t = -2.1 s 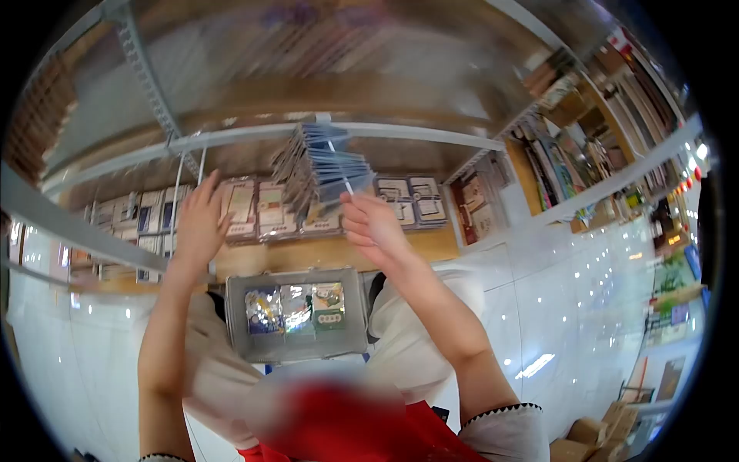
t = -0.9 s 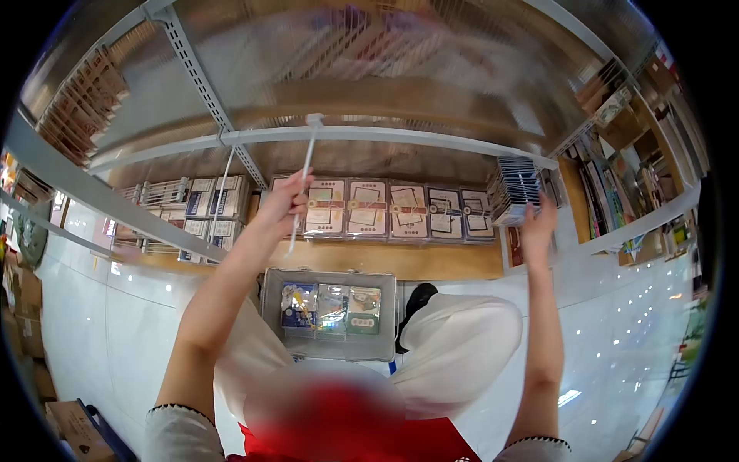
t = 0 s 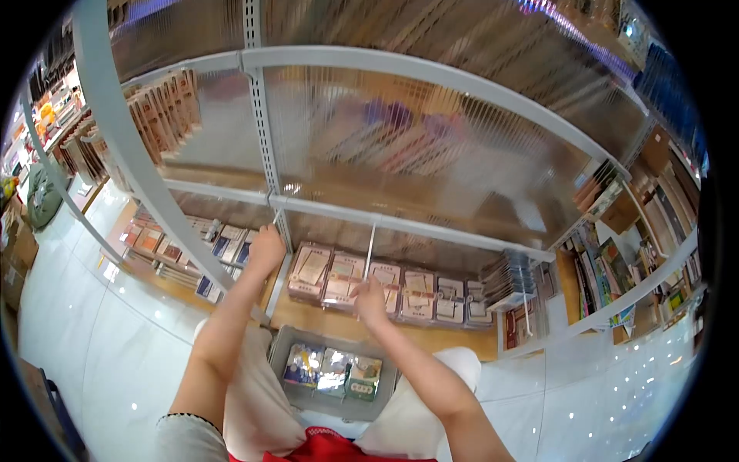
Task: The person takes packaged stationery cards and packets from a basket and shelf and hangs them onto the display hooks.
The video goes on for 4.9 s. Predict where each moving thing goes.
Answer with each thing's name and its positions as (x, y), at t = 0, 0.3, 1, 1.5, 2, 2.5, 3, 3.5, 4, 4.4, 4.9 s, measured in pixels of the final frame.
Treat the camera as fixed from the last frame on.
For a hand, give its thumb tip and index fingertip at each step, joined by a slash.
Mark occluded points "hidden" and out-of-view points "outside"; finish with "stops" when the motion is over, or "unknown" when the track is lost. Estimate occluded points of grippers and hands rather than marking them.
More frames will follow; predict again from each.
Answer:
white display hook: (368, 261) (378, 252) (404, 271) (402, 278) stops
white display hook: (275, 222) (272, 226) (335, 263) (337, 267) stops
bunch of light green sticker packets: (335, 371) (335, 371) (335, 371) (335, 371) (335, 371) (336, 372) (337, 374) (360, 405) (330, 415) (312, 406) (239, 375)
left hand: (280, 235)/(273, 232) (269, 236)/(275, 230) (340, 251)/(347, 246) (340, 256)/(343, 251) (308, 256)/(315, 238) (300, 274)/(310, 252) (308, 299)/(313, 287) (310, 382)/(346, 372) (303, 402)/(338, 397) (284, 389)/(324, 381) (214, 374)/(241, 351)
right hand: (362, 284)/(364, 272) (373, 276)/(369, 266) (401, 286)/(397, 276) (405, 283)/(397, 279) (345, 383)/(345, 383) (331, 385)/(327, 393) (345, 373)/(342, 380) (364, 432)/(355, 436) (339, 436)/(334, 438) (346, 443)/(342, 429) outside/(361, 450)

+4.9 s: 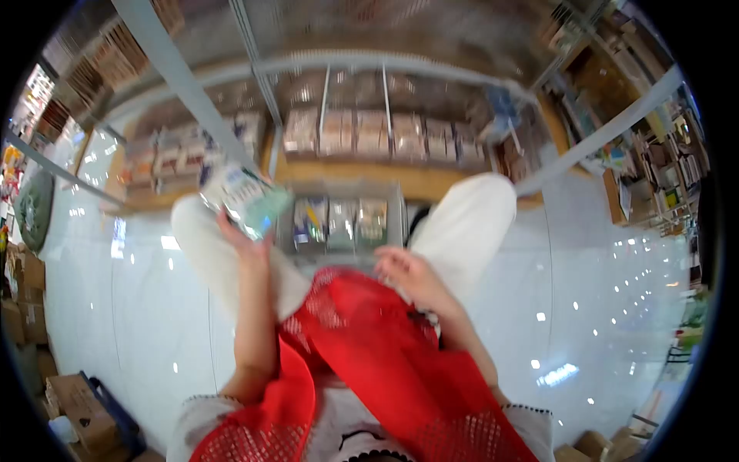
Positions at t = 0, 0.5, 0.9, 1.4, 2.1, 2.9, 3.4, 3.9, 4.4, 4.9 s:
bunch of light green sticker packets: (245, 199) (243, 202) (312, 205) (316, 206) (326, 204) (346, 188) (379, 152) (377, 160) (352, 118) (329, 80)
light green sticker packet: hidden hidden hidden hidden (358, 191) (410, 173) (387, 149) (390, 151) (379, 98) (383, 81)
left hand: (220, 205)/(245, 176) (217, 206)/(242, 180) (304, 207)/(306, 208) (306, 206)/(295, 206) (312, 206)/(317, 205) (334, 199)/(332, 188) (375, 166)/(370, 167) (379, 164)/(373, 164) (341, 120)/(337, 123) (315, 83)/(321, 85)
right hand: (386, 266)/(377, 255) (366, 246)/(366, 233) (319, 214)/(318, 212) (325, 218)/(325, 217) (358, 194)/(358, 189) (412, 149)/(410, 143) (398, 138)/(399, 136) (402, 134)/(403, 131) (391, 80)/(391, 79) (362, 88)/(369, 73)

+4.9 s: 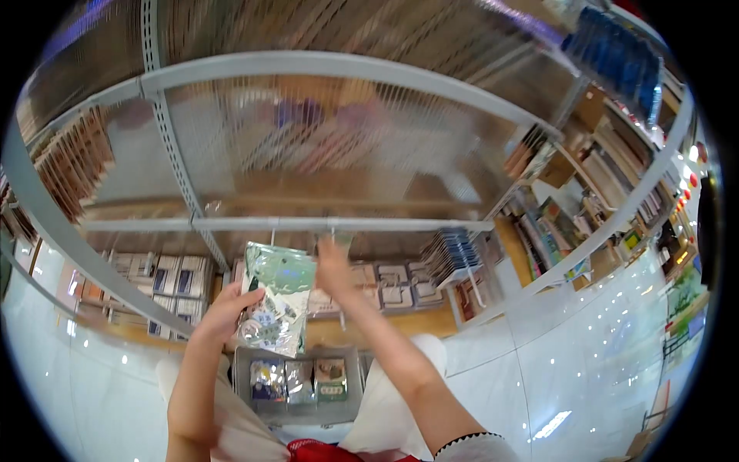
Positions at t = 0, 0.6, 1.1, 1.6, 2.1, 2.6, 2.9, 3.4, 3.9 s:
bunch of light green sticker packets: (276, 298) (269, 285) (239, 285) (221, 282) (232, 281) (232, 282) (245, 285) (229, 279) (213, 267)
hook loaded with dark green packets: hidden hidden (555, 172) (555, 172) (555, 172) (555, 172) (555, 172) (541, 163) (563, 143)
left hand: (261, 291)/(267, 289) (248, 280)/(261, 279) (220, 281)/(231, 281) (201, 283)/(211, 279) (213, 280)/(225, 275) (213, 281)/(224, 276) (227, 281)/(240, 276) (207, 277)/(220, 271) (192, 265)/(204, 260)
right hand: (312, 261)/(319, 241) (575, 140)/(571, 114) outside outside outside outside outside (582, 172)/(581, 167) (595, 176)/(589, 181)

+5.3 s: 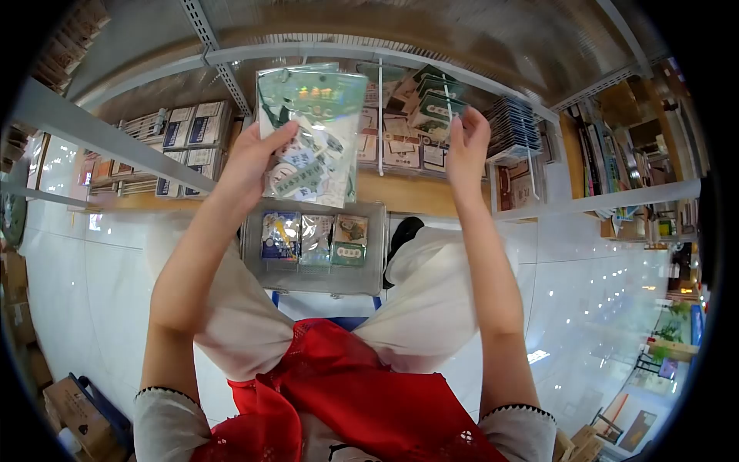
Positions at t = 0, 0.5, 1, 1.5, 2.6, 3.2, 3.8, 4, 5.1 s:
bunch of light green sticker packets: (311, 133) (334, 167) (268, 143) (318, 242) (335, 187) (336, 244) (359, 215) (341, 223) (353, 225)
light green sticker packet: hidden (370, 168) (395, 203) (389, 215) (377, 79) (376, 85) stops
left hand: (291, 122)/(296, 121) (338, 151)/(345, 163) (250, 111)/(256, 97) (356, 208)/(368, 184) (366, 154)/(356, 147) (330, 193)/(326, 191) (316, 189)/(330, 178) (316, 208)/(326, 197) (353, 179)/(353, 178)
right hand: (452, 120)/(466, 110) (403, 141)/(402, 132) (410, 173)/(404, 162) (396, 184)/(387, 177) (397, 97)/(396, 91) (354, 272)/(351, 262) (351, 254)/(349, 246) (340, 257)/(333, 250) (394, 180)/(399, 169)

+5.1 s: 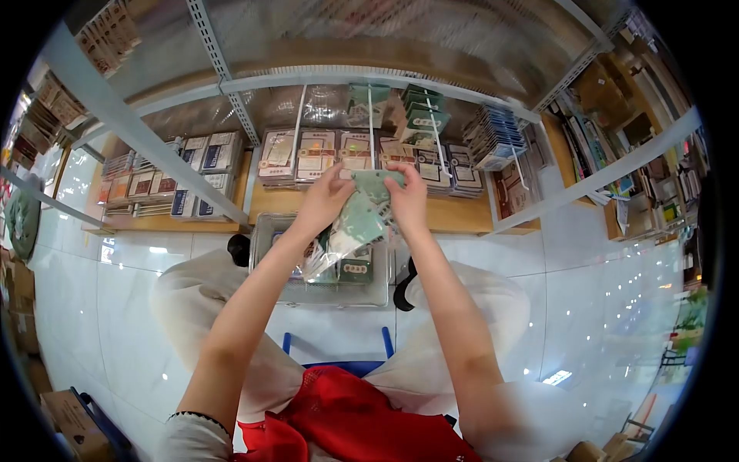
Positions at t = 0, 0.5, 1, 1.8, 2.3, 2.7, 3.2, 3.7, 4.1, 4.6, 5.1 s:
bunch of light green sticker packets: (352, 222) (354, 182) (340, 192) hidden (341, 304) (370, 289) (368, 296) (374, 208) (369, 188) (364, 116) (365, 116)
light green sticker packet: hidden (366, 151) (364, 116) (370, 112) (370, 112) (370, 112) (370, 112) (370, 112) (370, 112) hidden hidden
left hand: (349, 178)/(349, 179) (352, 135)/(350, 143) (336, 133)/(327, 126) unknown
right hand: (386, 180)/(389, 169) (379, 135)/(381, 127) (381, 105)/(385, 95) (437, 211)/(430, 198) (400, 254)/(369, 247) (383, 265)/(390, 241) (379, 270)/(378, 251) (392, 184)/(395, 169) (385, 176)/(385, 166) (379, 112)/(380, 99) (392, 214)/(404, 201)

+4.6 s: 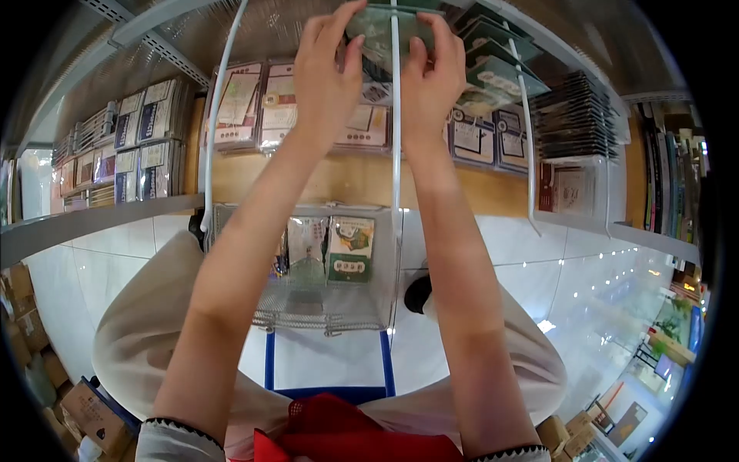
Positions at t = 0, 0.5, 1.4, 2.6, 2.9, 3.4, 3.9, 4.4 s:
dark green and orange packet: (350, 249) (352, 249) (366, 377) (491, 216) (470, 89) (488, 71) stops
blue and yellow packet: (281, 254) (281, 254) (281, 254) (281, 254) (281, 254) (264, 247) (264, 252) (304, 421)
left hand: (357, 40)/(360, 7) (337, 251)/(330, 240) (362, 437)/(368, 404) (472, 228)/(504, 182) (442, 214)/(460, 178) (280, 255)/(242, 224) (258, 255)/(242, 232) (271, 395)/(302, 389)
right hand: (414, 48)/(420, 22) (413, 237)/(436, 215) (382, 414)/(387, 377) (528, 184)/(532, 172) (528, 89)/(531, 82) (409, 214)/(418, 202) (333, 257)/(337, 246) (344, 360)/(323, 344)

